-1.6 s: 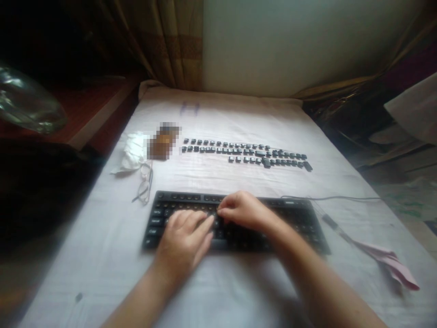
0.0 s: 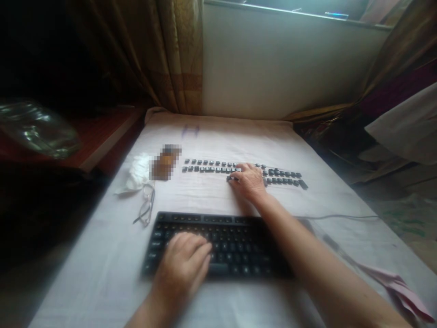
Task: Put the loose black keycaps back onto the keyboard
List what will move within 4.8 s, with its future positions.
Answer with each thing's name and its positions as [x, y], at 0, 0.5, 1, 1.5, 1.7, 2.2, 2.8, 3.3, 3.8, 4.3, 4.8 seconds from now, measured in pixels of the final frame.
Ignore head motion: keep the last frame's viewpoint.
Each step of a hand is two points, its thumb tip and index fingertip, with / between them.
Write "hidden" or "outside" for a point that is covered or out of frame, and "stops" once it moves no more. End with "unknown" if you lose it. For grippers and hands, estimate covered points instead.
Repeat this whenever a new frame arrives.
black keycap: [229, 179] [231, 193] [225, 238] [223, 237] [223, 238] [222, 237] [224, 235] hidden hidden hidden hidden
black keycap: [237, 179] [237, 179] [237, 179] [237, 179] [237, 179] [237, 179] [237, 179] [237, 179] [236, 178] [236, 183] [233, 238]
left hand: [205, 252]/[213, 247] [204, 254]/[213, 247] [214, 261]/[222, 246] [216, 260]/[222, 243] [216, 260]/[221, 242] [215, 260]/[221, 243] [216, 259]/[222, 244] [213, 257]/[221, 246] [212, 256]/[221, 246] [212, 256]/[221, 246] [218, 261]/[228, 251]
right hand: [231, 179]/[230, 178] [232, 196]/[232, 193] [228, 241]/[226, 238] [227, 241]/[226, 238] [226, 240]/[225, 237] [226, 240]/[223, 237] [231, 234]/[223, 235] [252, 199]/[247, 199] [239, 180]/[238, 177] [239, 186]/[236, 184] [235, 241]/[230, 236]

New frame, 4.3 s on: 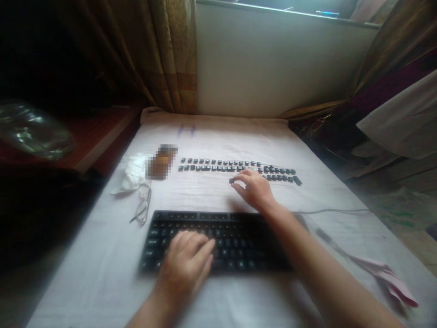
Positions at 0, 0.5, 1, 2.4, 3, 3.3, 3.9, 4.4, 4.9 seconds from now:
black keycap: [231, 181] [228, 234] [227, 235] [225, 234] [225, 234] [225, 233] [226, 231] [226, 232] [225, 236]
left hand: [207, 252]/[216, 242] [213, 257]/[222, 247] [221, 257]/[226, 240] [221, 258]/[225, 240] [220, 257]/[226, 240] [221, 257]/[225, 240] [220, 262]/[224, 246] stops
right hand: [234, 184]/[232, 182] [230, 237]/[225, 233] [229, 237]/[224, 233] [228, 236]/[224, 234] [227, 237]/[223, 235] [229, 233]/[224, 234] [239, 233]/[227, 227] [230, 232]/[225, 233] [229, 236]/[224, 236]

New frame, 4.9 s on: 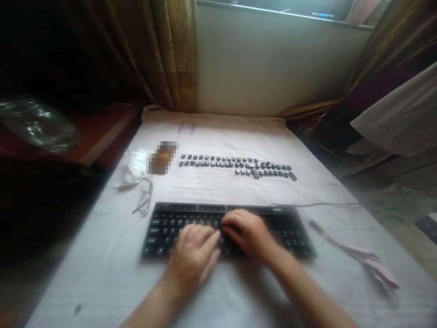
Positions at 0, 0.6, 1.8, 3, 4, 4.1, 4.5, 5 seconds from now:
black keycap: [223, 226] [221, 224] [222, 224] [217, 216] [226, 234] [225, 234] [223, 231] [226, 234]
left hand: [216, 248]/[221, 234] [216, 248]/[220, 234] [215, 248]/[220, 234] [204, 224]/[209, 216] [222, 237]/[224, 231] [221, 237]/[224, 232] [218, 235]/[220, 231] [222, 239]/[225, 233]
right hand: [226, 225]/[222, 226] [225, 224]/[220, 223] [225, 223]/[219, 224] [221, 215]/[217, 217] [231, 238]/[224, 234] [231, 237]/[224, 233] [228, 233]/[223, 229] [229, 236]/[227, 230]

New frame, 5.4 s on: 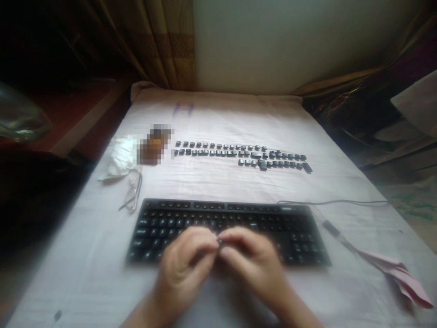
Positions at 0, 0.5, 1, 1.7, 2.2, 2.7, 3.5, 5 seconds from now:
black keycap: [220, 243] [220, 246] [226, 248] [224, 226] [215, 242] [214, 247] [216, 246] [219, 226]
left hand: [211, 249]/[217, 248] [211, 254]/[220, 254] [213, 258]/[224, 256] [199, 246]/[208, 241] [207, 250]/[213, 231] [210, 258]/[213, 243] [204, 252]/[214, 238] [216, 248]/[220, 230]
right hand: [222, 248]/[218, 244] [221, 252]/[216, 242] [227, 251]/[226, 243] [228, 230]/[221, 222] [215, 245]/[213, 242] [213, 246]/[208, 251] [220, 254]/[217, 241] [226, 225]/[218, 228]

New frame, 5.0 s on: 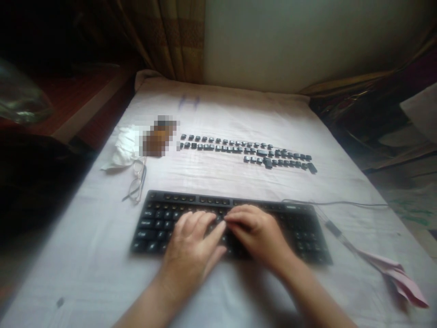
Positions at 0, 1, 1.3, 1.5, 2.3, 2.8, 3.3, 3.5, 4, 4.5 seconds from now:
black keycap: [247, 159] [247, 159] [246, 159] [246, 160] [234, 221] [236, 220] [236, 218] [236, 219] [234, 219] hidden
left hand: [222, 243]/[226, 224] [213, 238]/[222, 226] [214, 238]/[222, 229] [216, 241]/[224, 231] [226, 248]/[231, 234] [235, 252]/[235, 229] stops
right hand: [231, 220]/[224, 222] [260, 174]/[253, 173] [249, 160]/[247, 155] [247, 160]/[245, 158] [235, 222]/[231, 221] [237, 217]/[232, 217] [238, 215]/[232, 215] [237, 216]/[232, 219] [237, 217]/[232, 219] [267, 195]/[265, 201]

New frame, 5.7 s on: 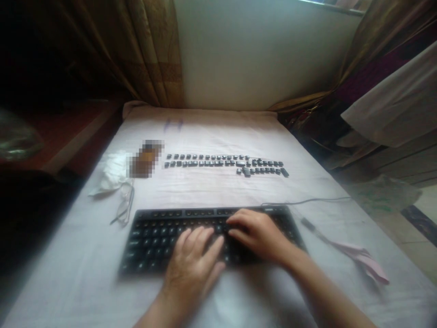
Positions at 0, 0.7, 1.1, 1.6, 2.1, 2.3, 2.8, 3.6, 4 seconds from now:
black keycap: [239, 170] [239, 170] [239, 170] [239, 170] [239, 170] [239, 170] [239, 170] [252, 189] [237, 226]
right hand: [232, 230]/[226, 227] [232, 228]/[224, 228] [231, 227]/[226, 228] [231, 226]/[226, 228] [242, 213]/[240, 216] [249, 201]/[246, 203] [242, 172]/[240, 169] [253, 193]/[250, 190] [238, 229]/[234, 225]

